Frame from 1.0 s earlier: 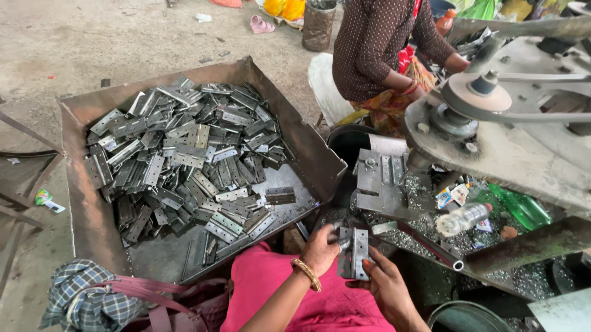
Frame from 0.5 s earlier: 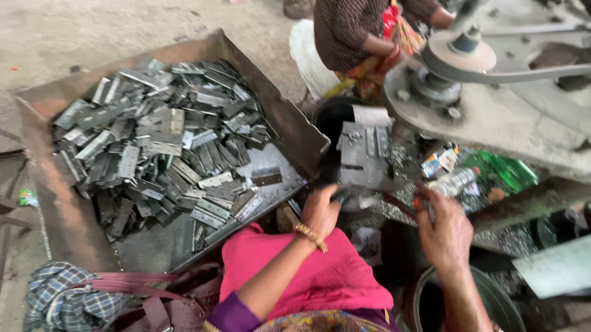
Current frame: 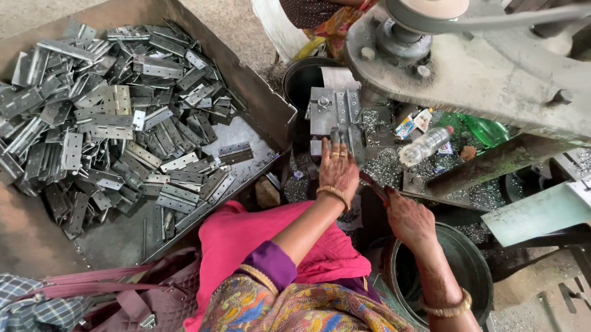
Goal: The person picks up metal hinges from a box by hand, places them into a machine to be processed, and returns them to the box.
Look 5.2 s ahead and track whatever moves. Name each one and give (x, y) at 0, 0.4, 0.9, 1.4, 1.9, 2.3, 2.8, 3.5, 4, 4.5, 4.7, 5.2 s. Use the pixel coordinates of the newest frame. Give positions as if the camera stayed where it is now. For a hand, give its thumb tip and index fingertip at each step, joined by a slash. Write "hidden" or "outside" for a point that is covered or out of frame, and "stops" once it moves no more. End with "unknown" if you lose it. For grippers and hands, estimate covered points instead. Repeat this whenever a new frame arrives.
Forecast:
steel hinge with holes: (346, 143) (344, 124) (340, 121) (340, 119) (344, 117) (344, 117) (375, 129) (356, 139) (363, 142) stops
steel hinge with holes: (347, 107) (347, 94) (340, 78) hidden hidden hidden hidden hidden hidden hidden hidden hidden
dark red machine lever: (375, 186) (374, 205) (375, 211) (379, 207) (383, 204) (383, 202) (400, 199) (395, 190) stops
left hand: (354, 161)/(348, 149) (354, 142)/(346, 132) (352, 144)/(346, 137) (347, 141)/(342, 133) (353, 142)/(347, 133) (354, 145)/(350, 131) (386, 145)/(382, 143) (367, 165)/(360, 155) (371, 166)/(364, 159) stops
right hand: (387, 202)/(390, 193) (375, 223)/(387, 222) (372, 224)/(385, 222) (379, 216)/(391, 212) (387, 223)/(395, 221) (392, 209)/(404, 201) (406, 181)/(413, 176) stops

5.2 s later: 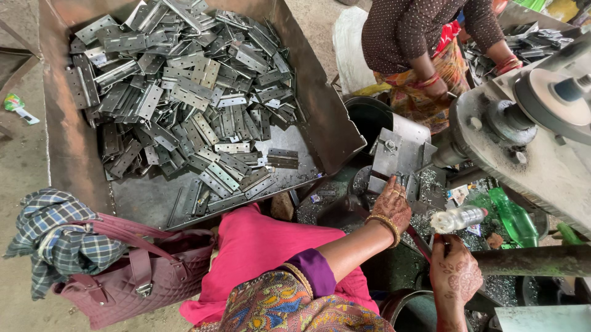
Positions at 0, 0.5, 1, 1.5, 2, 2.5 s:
steel hinge with holes: (405, 185) (401, 185) (393, 171) (393, 170) (395, 162) (395, 156)
dark red machine lever: (420, 244) (416, 244) (397, 240) (390, 252) (387, 248) (394, 243)
left hand: (401, 213)/(398, 204) (397, 206)/(394, 197) (397, 191)/(393, 176) (397, 192)/(390, 181) (393, 193)/(388, 181) (397, 185)/(387, 178)
right hand: (437, 235)/(443, 237) (430, 239)/(439, 237) (396, 252)/(407, 258) (389, 260)/(398, 264) (381, 263)/(391, 266) (389, 259)/(399, 262)

